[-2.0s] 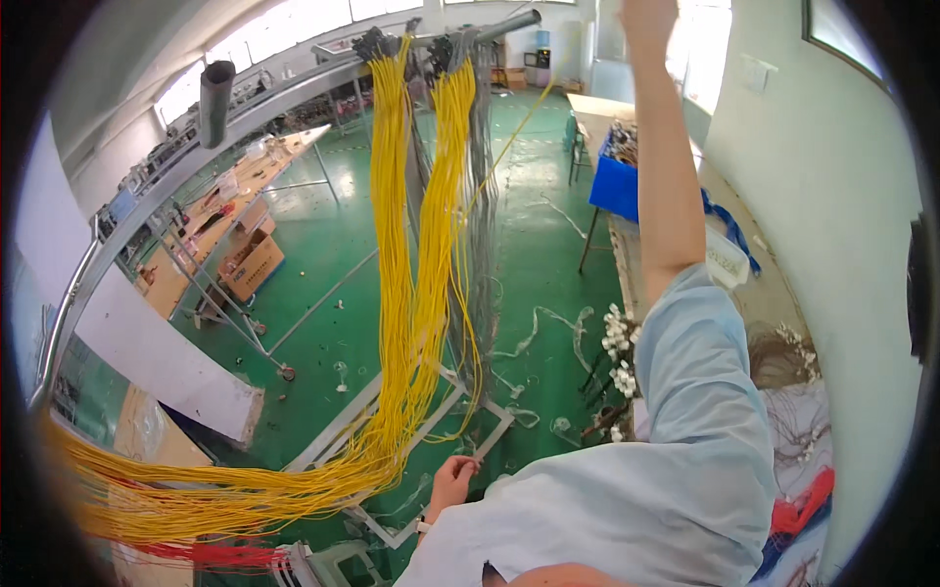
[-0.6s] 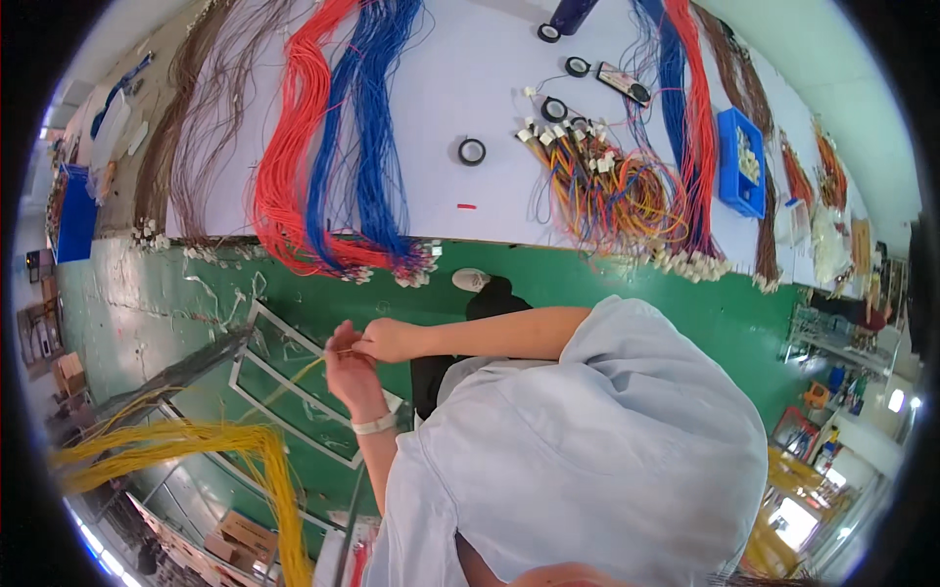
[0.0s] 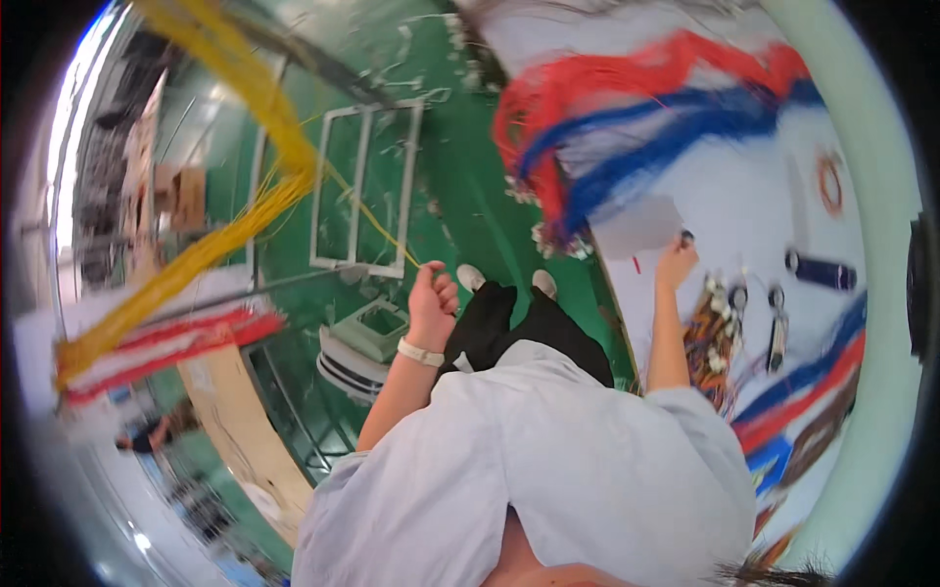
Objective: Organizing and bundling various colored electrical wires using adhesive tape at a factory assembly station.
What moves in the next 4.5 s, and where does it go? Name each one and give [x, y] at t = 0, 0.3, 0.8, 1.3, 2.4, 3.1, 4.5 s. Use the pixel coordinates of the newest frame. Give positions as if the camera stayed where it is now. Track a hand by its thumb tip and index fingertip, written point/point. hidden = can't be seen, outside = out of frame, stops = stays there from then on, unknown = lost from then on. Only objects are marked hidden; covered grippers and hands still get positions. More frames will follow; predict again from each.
black tape roll: [686, 238] [501, 209] [298, 330] [251, 334] [247, 268] [246, 281] [689, 247]
bunch of yellow and mixed wires with connectors: [385, 232] [354, 266] [287, 316] [257, 310] [257, 246] [250, 268] [308, 406]
left hand: [428, 263]/[438, 266] [387, 297]/[397, 303] [300, 342]/[303, 360] [265, 334]/[270, 351] [262, 275]/[273, 284] [263, 292]/[267, 301] [311, 577]/[308, 558]
right hand: [664, 232]/[673, 234] [521, 199]/[511, 196] [314, 308]/[310, 326] [266, 322]/[266, 318] [265, 270]/[256, 262] [261, 288]/[254, 289] [430, 56]/[425, 59]

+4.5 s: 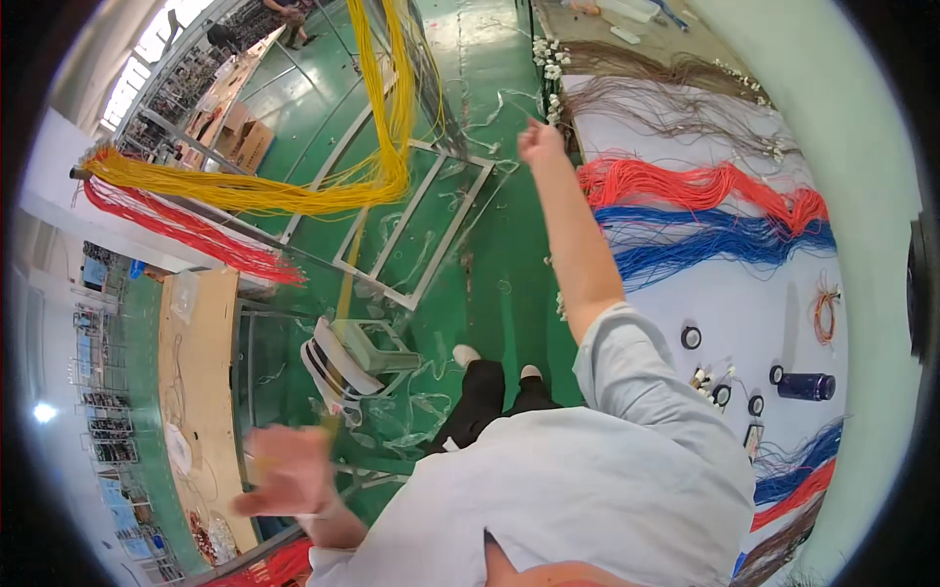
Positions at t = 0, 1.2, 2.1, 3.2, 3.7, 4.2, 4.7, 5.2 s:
bunch of yellow and mixed wires with connectors: [341, 316] [341, 313] [391, 219] [495, 101] [532, 313] [464, 204] [373, 212] [352, 200]
left hand: [246, 479]/[262, 449] [304, 329]/[307, 329] [389, 412]/[399, 404] [451, 76]/[458, 73] [544, 325]/[540, 341] [406, 286]/[428, 289] [372, 216]/[381, 221] [355, 198]/[362, 205]
right hand: [533, 118]/[529, 118] [675, 331]/[660, 346] [375, 148]/[371, 155] [841, 374]/[834, 375] [509, 217]/[490, 234] [475, 242]/[475, 240] [385, 232]/[381, 245] [341, 194]/[347, 198]

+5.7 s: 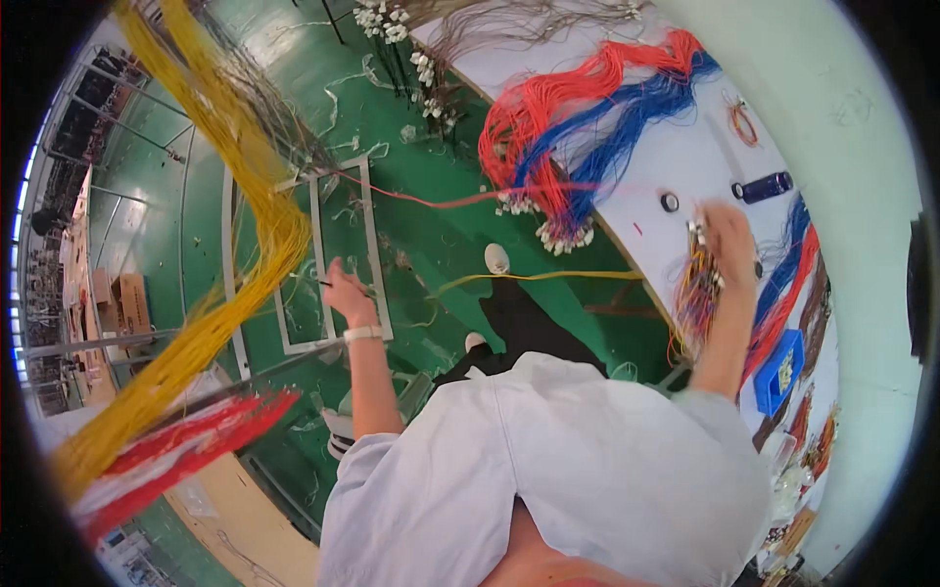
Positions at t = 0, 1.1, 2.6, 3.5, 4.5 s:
bunch of yellow and mixed wires with connectors: [441, 286] [396, 83] outside [268, 194] [258, 284]
left hand: [334, 263]/[339, 256] [394, 77]/[399, 80] outside [213, 227]/[199, 216] [173, 238]/[198, 251]
right hand: [700, 213]/[698, 227] [442, 45]/[441, 50] [408, 4]/[414, 5] [485, 35]/[481, 33] [487, 43]/[482, 53]

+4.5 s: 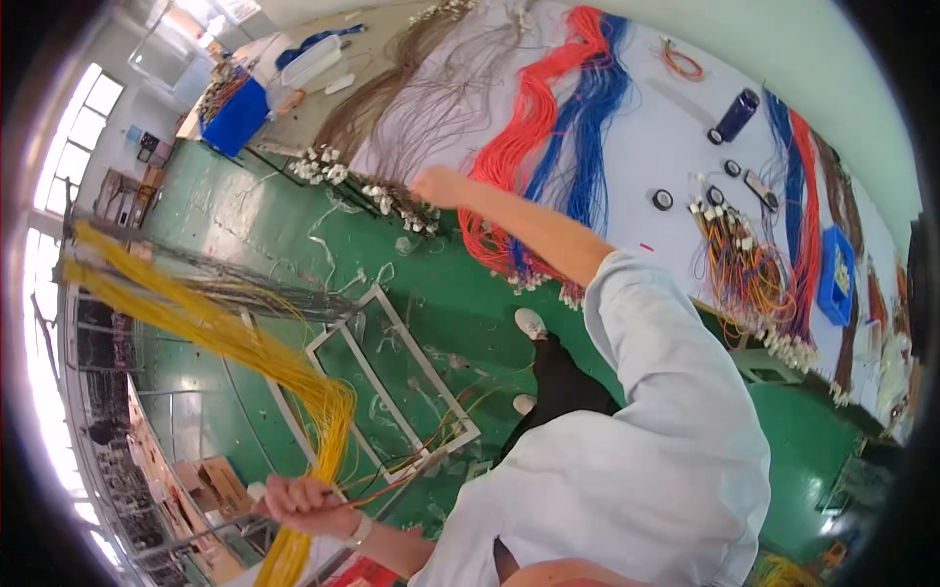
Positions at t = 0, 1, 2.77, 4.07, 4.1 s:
bunch of yellow and mixed wires with connectors: [345, 502] [389, 240] [316, 378] [380, 353] [387, 346]
left hand: [261, 494]/[285, 496] [367, 224]/[382, 224] [300, 387]/[306, 385] [383, 347]/[389, 352] [397, 340]/[403, 343]
right hand: [409, 171]/[412, 181] [473, 105]/[476, 108] [430, 333]/[425, 336] [518, 313]/[534, 307] [515, 304]/[529, 300]

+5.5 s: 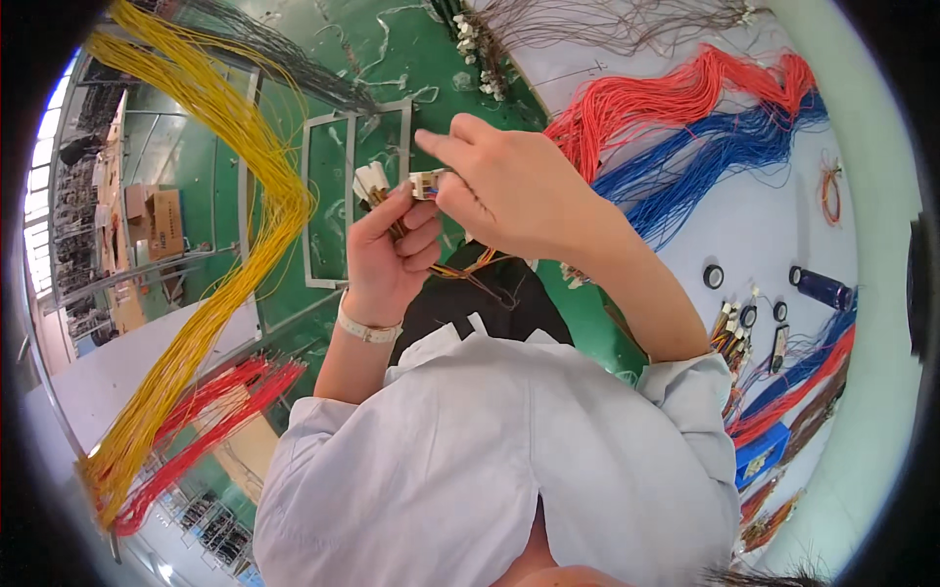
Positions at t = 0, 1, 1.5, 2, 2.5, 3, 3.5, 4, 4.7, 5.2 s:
bunch of yellow and mixed wires with connectors: [397, 213] [396, 89] [412, 79] [421, 87] [427, 99] [450, 92] [378, 71] [465, 114] [460, 110] [463, 123]
left hand: [396, 186]/[415, 186] [414, 83]/[419, 90] [421, 76]/[425, 79] [430, 90]/[435, 99] [444, 78]/[473, 85] [460, 83]/[486, 91] [381, 47]/[392, 52] [486, 109]/[483, 129] [487, 101]/[506, 119] [481, 98]/[486, 111]
right hand: [447, 191]/[436, 143] [433, 80]/[440, 78] [452, 82]/[451, 80] [455, 101]/[454, 99] [447, 110]/[450, 102] [457, 111]/[463, 102] [592, 333]/[584, 347] [581, 216]/[583, 223] [675, 139]/[663, 154] [498, 123]/[504, 126]

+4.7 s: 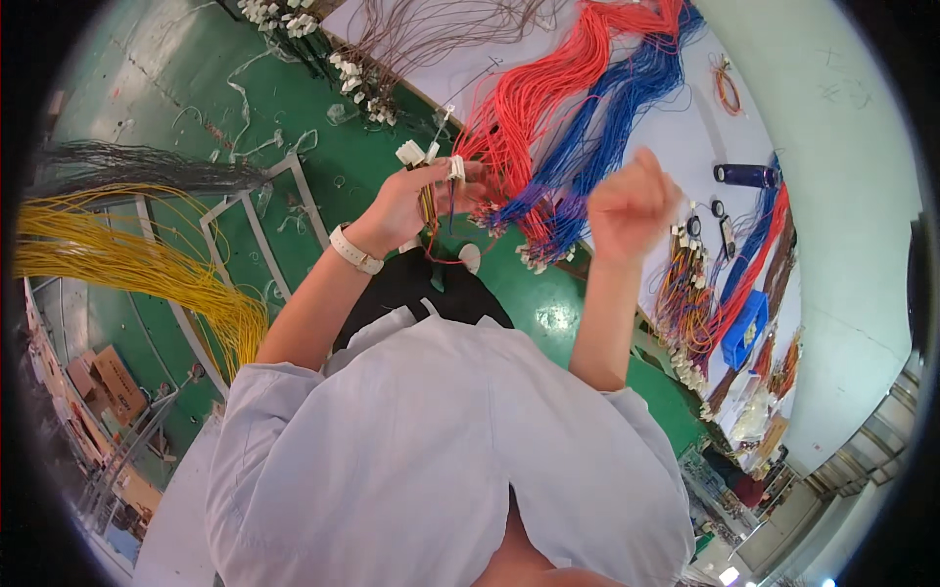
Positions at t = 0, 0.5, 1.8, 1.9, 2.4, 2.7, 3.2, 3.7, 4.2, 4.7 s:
black tape roll: [655, 210] [655, 210] [655, 210] [655, 210] [655, 210] [657, 213] [554, 252] [536, 259] [490, 259] [482, 250]
bunch of yellow and mixed wires with connectors: [432, 183] [430, 191] [435, 165] [437, 167] [470, 200] [467, 236] [540, 218] [511, 213] [460, 230] [449, 230]
left hand: [444, 159]/[470, 172] [435, 156]/[448, 170] [445, 155]/[460, 158] [449, 159]/[465, 161] [470, 185]/[470, 197] [469, 213]/[479, 227] [549, 207]/[555, 203] [512, 198]/[520, 206] [454, 206]/[468, 210] [464, 216]/[469, 221]
right hand: [655, 166]/[646, 180] [470, 181]/[474, 182] [476, 166]/[479, 169] [477, 167]/[480, 170] [519, 207]/[520, 203] [647, 218]/[655, 214] [567, 216]/[550, 218] [551, 234]/[547, 221] [518, 248]/[523, 248] [487, 201]/[492, 199]

